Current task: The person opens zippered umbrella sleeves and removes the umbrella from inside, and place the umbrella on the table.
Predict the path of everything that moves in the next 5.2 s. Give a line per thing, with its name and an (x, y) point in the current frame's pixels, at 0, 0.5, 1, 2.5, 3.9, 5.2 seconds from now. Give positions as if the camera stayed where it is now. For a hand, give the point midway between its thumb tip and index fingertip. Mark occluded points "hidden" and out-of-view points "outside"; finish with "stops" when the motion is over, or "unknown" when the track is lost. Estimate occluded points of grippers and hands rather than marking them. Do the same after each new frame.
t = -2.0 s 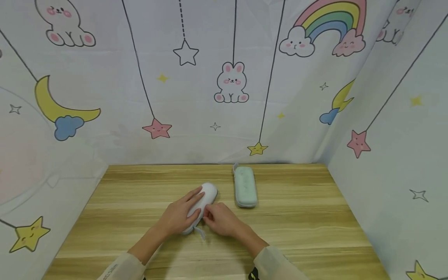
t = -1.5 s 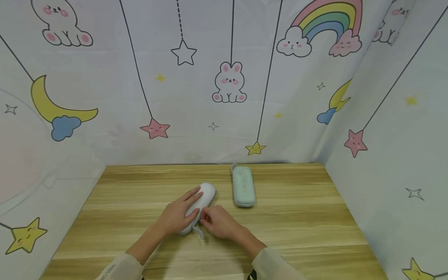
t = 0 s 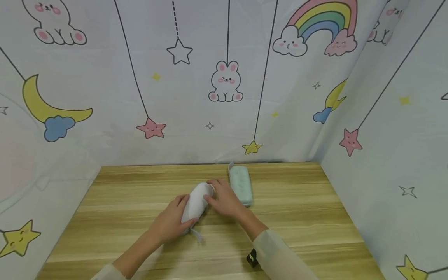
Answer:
white zippered umbrella case: (195, 207) (194, 207) (193, 206) (182, 202) (176, 203) (173, 200)
left hand: (190, 204) (187, 210) (184, 210) (155, 200) (168, 187) (172, 186)

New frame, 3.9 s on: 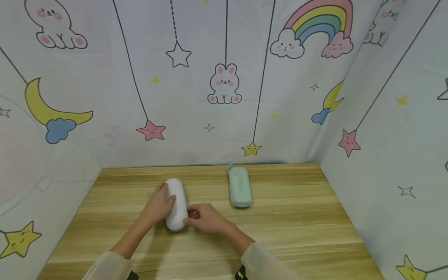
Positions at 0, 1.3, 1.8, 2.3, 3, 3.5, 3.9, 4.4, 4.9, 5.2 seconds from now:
white zippered umbrella case: (176, 204) (173, 202) (172, 201) (170, 201) (170, 201) (169, 201) (168, 201) (166, 201) (165, 200) (163, 199)
left hand: (167, 188) (171, 187) (172, 192) (170, 191) (170, 191) (166, 189) (162, 188) (157, 187) (152, 188) (147, 188)
right hand: (182, 214) (176, 214) (178, 209) (177, 201) stops

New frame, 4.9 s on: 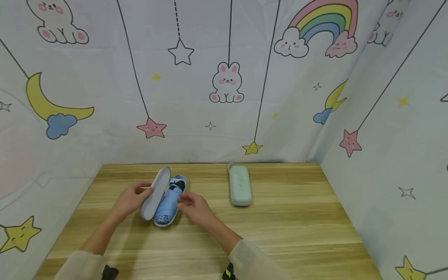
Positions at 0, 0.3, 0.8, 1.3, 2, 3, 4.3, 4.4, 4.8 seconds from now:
left hand: (151, 186) (147, 186) (141, 189) (137, 191) (138, 194) stops

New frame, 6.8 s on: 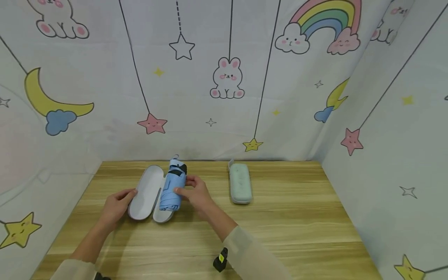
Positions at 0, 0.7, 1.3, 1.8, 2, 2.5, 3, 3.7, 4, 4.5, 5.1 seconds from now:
blue folded umbrella: (174, 185) (181, 182) (186, 181) (190, 180) (190, 181) (192, 185) (193, 190) (192, 195) (192, 195) stops
right hand: (176, 182) (184, 178) (189, 178) (192, 177) (192, 178) (194, 182) (195, 186) (193, 190) (193, 191) stops

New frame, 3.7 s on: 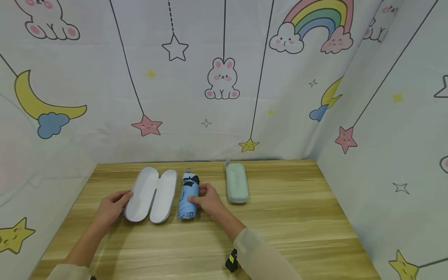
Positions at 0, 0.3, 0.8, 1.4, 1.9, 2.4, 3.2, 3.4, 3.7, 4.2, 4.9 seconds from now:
right hand: (190, 191) (189, 192) (188, 192) (187, 194) (187, 194) (188, 193) (187, 185) (183, 187) (177, 191) (169, 195) (165, 200)

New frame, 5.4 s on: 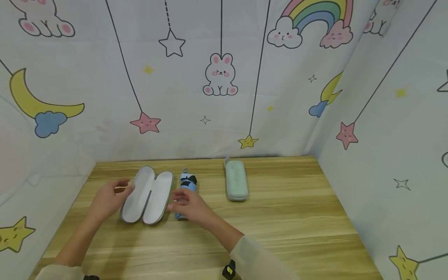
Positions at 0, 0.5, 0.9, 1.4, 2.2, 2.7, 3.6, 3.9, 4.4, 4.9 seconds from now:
left hand: (131, 182) (142, 179) (149, 182) (164, 182) (181, 187) (193, 184) (210, 175) (214, 177) (222, 180) (226, 181)
right hand: (168, 198) (179, 195) (190, 193) (201, 188) (212, 188) (221, 187) (235, 177) (237, 175) (240, 178) (240, 179)

